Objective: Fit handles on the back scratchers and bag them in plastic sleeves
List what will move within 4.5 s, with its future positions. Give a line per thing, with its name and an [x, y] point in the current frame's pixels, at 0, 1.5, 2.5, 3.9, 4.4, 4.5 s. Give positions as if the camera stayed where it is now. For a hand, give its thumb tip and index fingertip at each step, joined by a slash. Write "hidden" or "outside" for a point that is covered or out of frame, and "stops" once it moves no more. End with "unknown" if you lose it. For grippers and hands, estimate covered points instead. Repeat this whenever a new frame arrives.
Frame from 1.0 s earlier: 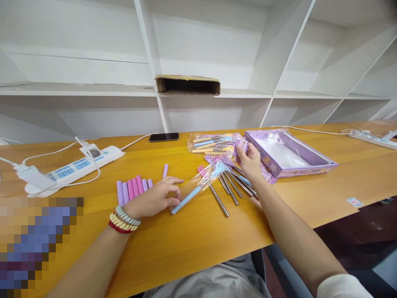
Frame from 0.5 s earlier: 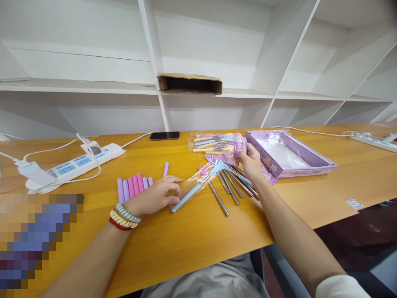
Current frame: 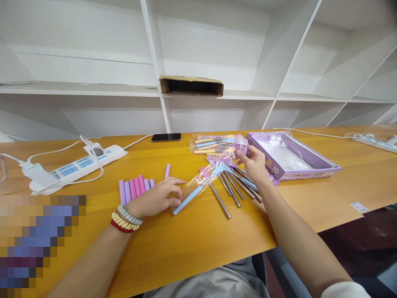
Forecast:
clear plastic sleeve with purple header: [215, 170] [213, 171] [212, 171] [210, 176] stops
right hand: [237, 153]/[238, 151] [238, 153]/[236, 153] [240, 153]/[238, 148] [235, 161]/[236, 155] stops

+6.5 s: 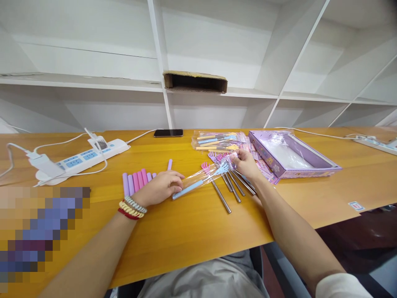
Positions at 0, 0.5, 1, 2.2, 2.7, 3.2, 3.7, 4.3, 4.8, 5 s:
blue back scratcher: [201, 182] [200, 181] [199, 177] [204, 157] [201, 162] [197, 173] [202, 163] [223, 140] stops
clear plastic sleeve with purple header: [208, 174] [208, 172] [207, 171] [205, 145] [200, 153] [194, 168] [202, 156] [222, 140] stops
left hand: [182, 188]/[181, 192] [180, 186]/[180, 190] [179, 183]/[180, 187] [198, 185]/[194, 181] [200, 185]/[193, 185] [202, 193]/[194, 196] [198, 180]/[191, 180] [213, 142]/[210, 140] [213, 139]/[213, 140] [212, 142]/[212, 142]
right hand: [229, 156]/[231, 158] [229, 162]/[230, 155] [231, 164]/[230, 155] [195, 186]/[197, 174] [200, 187]/[200, 178] [202, 197]/[197, 182] [202, 179]/[204, 176] [231, 146]/[231, 137] [229, 148]/[230, 140] [232, 146]/[233, 137]

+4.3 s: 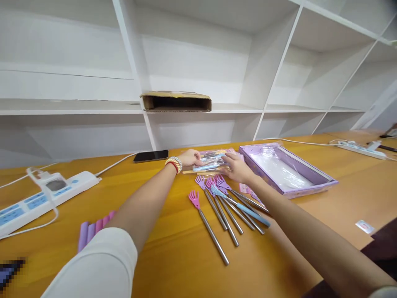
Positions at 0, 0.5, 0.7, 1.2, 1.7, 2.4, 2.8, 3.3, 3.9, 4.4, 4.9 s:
pink-claw telescopic back scratcher: [208, 227] [208, 227] [208, 227] [208, 227] [208, 227] [208, 227] [208, 227] [208, 227] [211, 227] [211, 225] [207, 203]
pink handle grip: [113, 215] [113, 215] [113, 215] [113, 215] [113, 215] [113, 215] [113, 215] [113, 215] [113, 215] [116, 233] [138, 228]
left hand: [202, 165]/[198, 162] [202, 161]/[202, 161] [201, 165]/[201, 165] [164, 214]/[164, 206] [141, 213]/[141, 210] [155, 220]/[146, 226] [157, 215]/[149, 217] [158, 213]/[149, 222] [116, 218]/[110, 225] [125, 217]/[115, 234] [146, 210]/[147, 219]
right hand: [222, 169]/[221, 157] [219, 171]/[220, 161] [222, 168]/[223, 158] [202, 205]/[200, 198] [207, 200]/[206, 196] [223, 189]/[223, 191] [224, 200]/[226, 196] [223, 196]/[226, 193] [201, 230]/[216, 225] [206, 228]/[218, 228] [206, 204]/[210, 214]

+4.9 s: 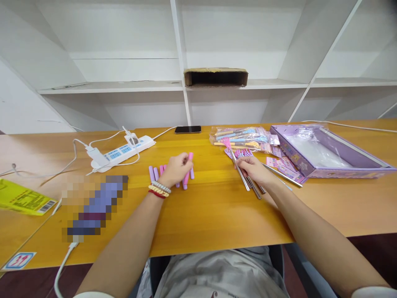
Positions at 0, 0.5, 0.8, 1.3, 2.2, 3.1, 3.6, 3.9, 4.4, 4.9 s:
pink-claw telescopic back scratcher: [236, 163] [249, 155] [248, 157] [246, 159] [232, 158] [231, 164] [231, 164] [231, 166] [228, 173] [227, 174]
pink handle grip: [188, 168] [212, 173] [211, 173] [208, 171] [198, 170] [200, 168] [193, 168] [193, 171] [204, 176] [211, 176]
left hand: [192, 159]/[191, 167] [216, 176]/[215, 173] [215, 176]/[215, 172] [213, 173]/[215, 165] [208, 170]/[208, 171] [204, 169]/[204, 166] [197, 171]/[197, 170] [199, 172]/[200, 169] [212, 178]/[212, 176] [216, 179]/[213, 178]
right hand: [236, 162]/[238, 171] [243, 160]/[243, 157] [249, 154]/[242, 159] [243, 157]/[232, 160] [261, 143]/[255, 142] [248, 159]/[249, 163] [248, 161]/[251, 164] [250, 165]/[249, 164] [236, 174]/[235, 173] [234, 175]/[235, 174]

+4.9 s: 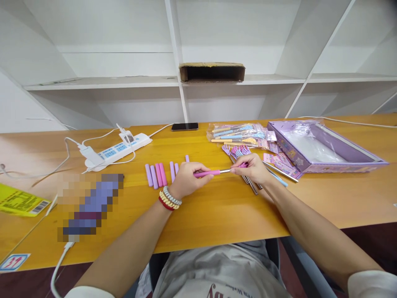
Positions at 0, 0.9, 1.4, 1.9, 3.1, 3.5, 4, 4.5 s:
pink-claw telescopic back scratcher: [225, 171] [217, 168] [217, 166] [215, 145] [223, 149] [212, 162] [218, 150] [222, 145]
pink handle grip: [206, 173] [198, 170] [197, 171] [157, 151] [175, 159] [193, 170] [179, 159] [123, 153]
left hand: [213, 176]/[210, 175] [211, 172]/[213, 165] [211, 171]/[211, 165] [171, 151]/[174, 150] [188, 158]/[189, 156] [209, 165]/[207, 167] [192, 153]/[189, 162] [142, 148]/[136, 160]
right hand: [231, 172]/[232, 171] [224, 175]/[222, 166] [227, 165]/[224, 166] [275, 134]/[273, 141] unknown

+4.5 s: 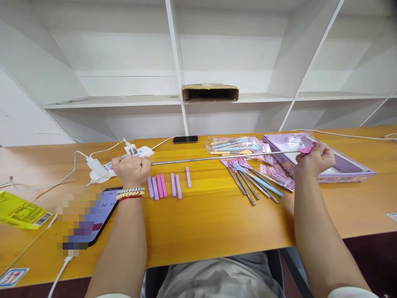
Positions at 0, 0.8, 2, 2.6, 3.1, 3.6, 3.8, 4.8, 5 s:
pink-claw telescopic back scratcher: [220, 157] [206, 177] [220, 158] [205, 177] [214, 159] [209, 161] [206, 168] [232, 165] [234, 168]
pink handle grip: [129, 165] [182, 179] [137, 169] [182, 178] [144, 170] [144, 172] [167, 174] [224, 182] [223, 182]
left hand: [147, 160]/[141, 172] [198, 169]/[193, 179] [153, 160]/[151, 174] [200, 168]/[194, 179] [162, 160]/[159, 174] [162, 161]/[159, 175] [185, 165]/[179, 176] [224, 194]/[215, 194] [222, 191]/[213, 193]
right hand: [322, 145]/[314, 145] [217, 174]/[219, 182] unknown

